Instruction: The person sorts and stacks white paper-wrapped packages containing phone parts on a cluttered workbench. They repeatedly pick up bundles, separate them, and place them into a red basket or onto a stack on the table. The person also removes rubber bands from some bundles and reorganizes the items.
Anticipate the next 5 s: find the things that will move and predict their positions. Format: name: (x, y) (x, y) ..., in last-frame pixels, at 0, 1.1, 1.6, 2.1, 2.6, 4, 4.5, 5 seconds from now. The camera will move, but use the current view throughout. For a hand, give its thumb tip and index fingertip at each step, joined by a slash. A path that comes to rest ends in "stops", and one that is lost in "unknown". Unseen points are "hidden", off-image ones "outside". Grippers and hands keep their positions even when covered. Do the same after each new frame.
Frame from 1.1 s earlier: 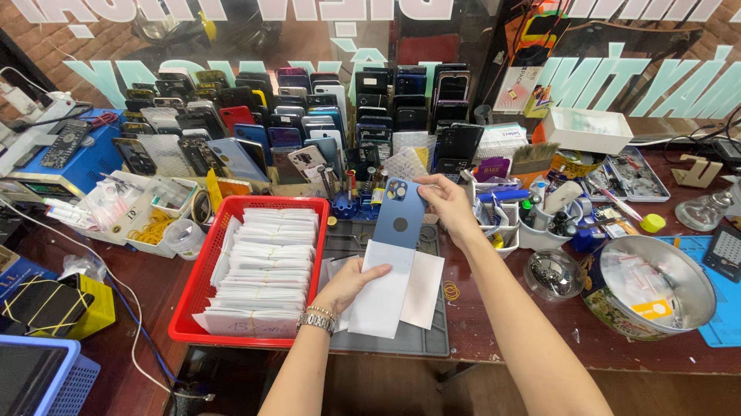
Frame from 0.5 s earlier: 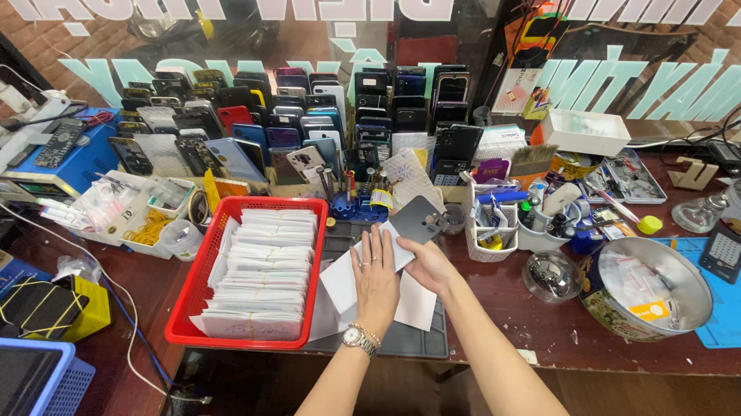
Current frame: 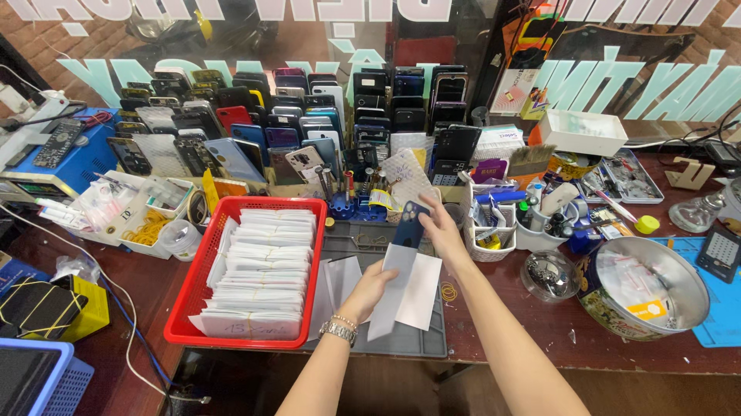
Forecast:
white paper sleeve: (391, 291) (407, 305) (407, 305) (407, 305) (407, 305) hidden hidden hidden
white paper sleeve: (344, 283) (360, 277) (374, 258) (385, 282) (406, 277) (420, 293) stops
dark navy phone back panel: hidden hidden (368, 220) (395, 223) hidden hidden hidden hidden
translucent white sleeve: (322, 300) (322, 300) (322, 300) (322, 300) (322, 300) (336, 290) (348, 290) (376, 249)
left hand: (397, 270)/(404, 259) (362, 271)/(354, 265) (373, 258)/(377, 262) (383, 272)/(389, 277) (366, 272)/(352, 268) (350, 287)/(317, 267) (342, 280)/(329, 283) (370, 243)/(375, 247)
right hand: (420, 216)/(419, 197) (385, 277)/(389, 270) (384, 269)/(379, 266) (414, 210)/(412, 210) (420, 257)/(420, 239) (356, 297)/(355, 295) (357, 294)/(364, 285) (386, 273)/(380, 261)

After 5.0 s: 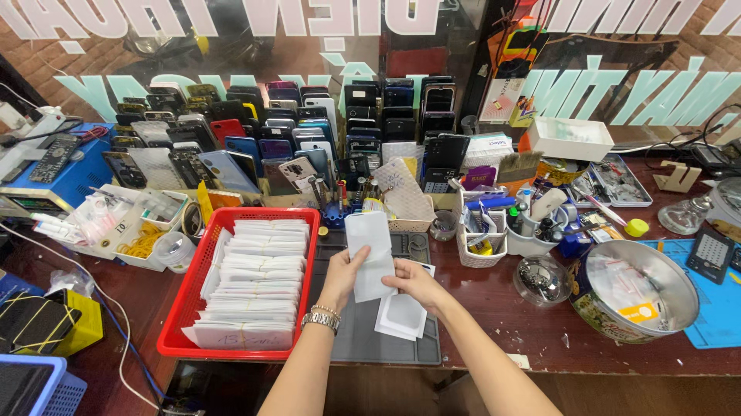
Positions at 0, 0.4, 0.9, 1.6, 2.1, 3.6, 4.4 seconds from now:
white paper sleeve: hidden hidden hidden (410, 302) (409, 282) (321, 232) (220, 248)
white paper sleeve: (405, 307) (405, 307) (405, 307) (413, 297) (412, 278) (312, 231) (206, 246)
translucent white sleeve: (370, 255) (385, 275) (392, 281) (412, 295) (413, 276) (326, 230) (230, 247)
white paper-wrapped packet: (399, 327) (399, 327) (408, 308) (412, 297) (412, 280) (276, 234) (164, 247)
left hand: (367, 250)/(372, 254) (385, 266)/(390, 272) (391, 266)/(396, 273) (403, 294)/(380, 290) (401, 285)/(398, 270) (325, 227)/(327, 223) (212, 258)/(223, 262)
right hand: (384, 280)/(378, 268) (406, 231)/(403, 225) (420, 217)/(416, 207) (425, 294)/(439, 274) (413, 279)/(430, 262) (337, 241)/(339, 231) (238, 255)/(255, 241)

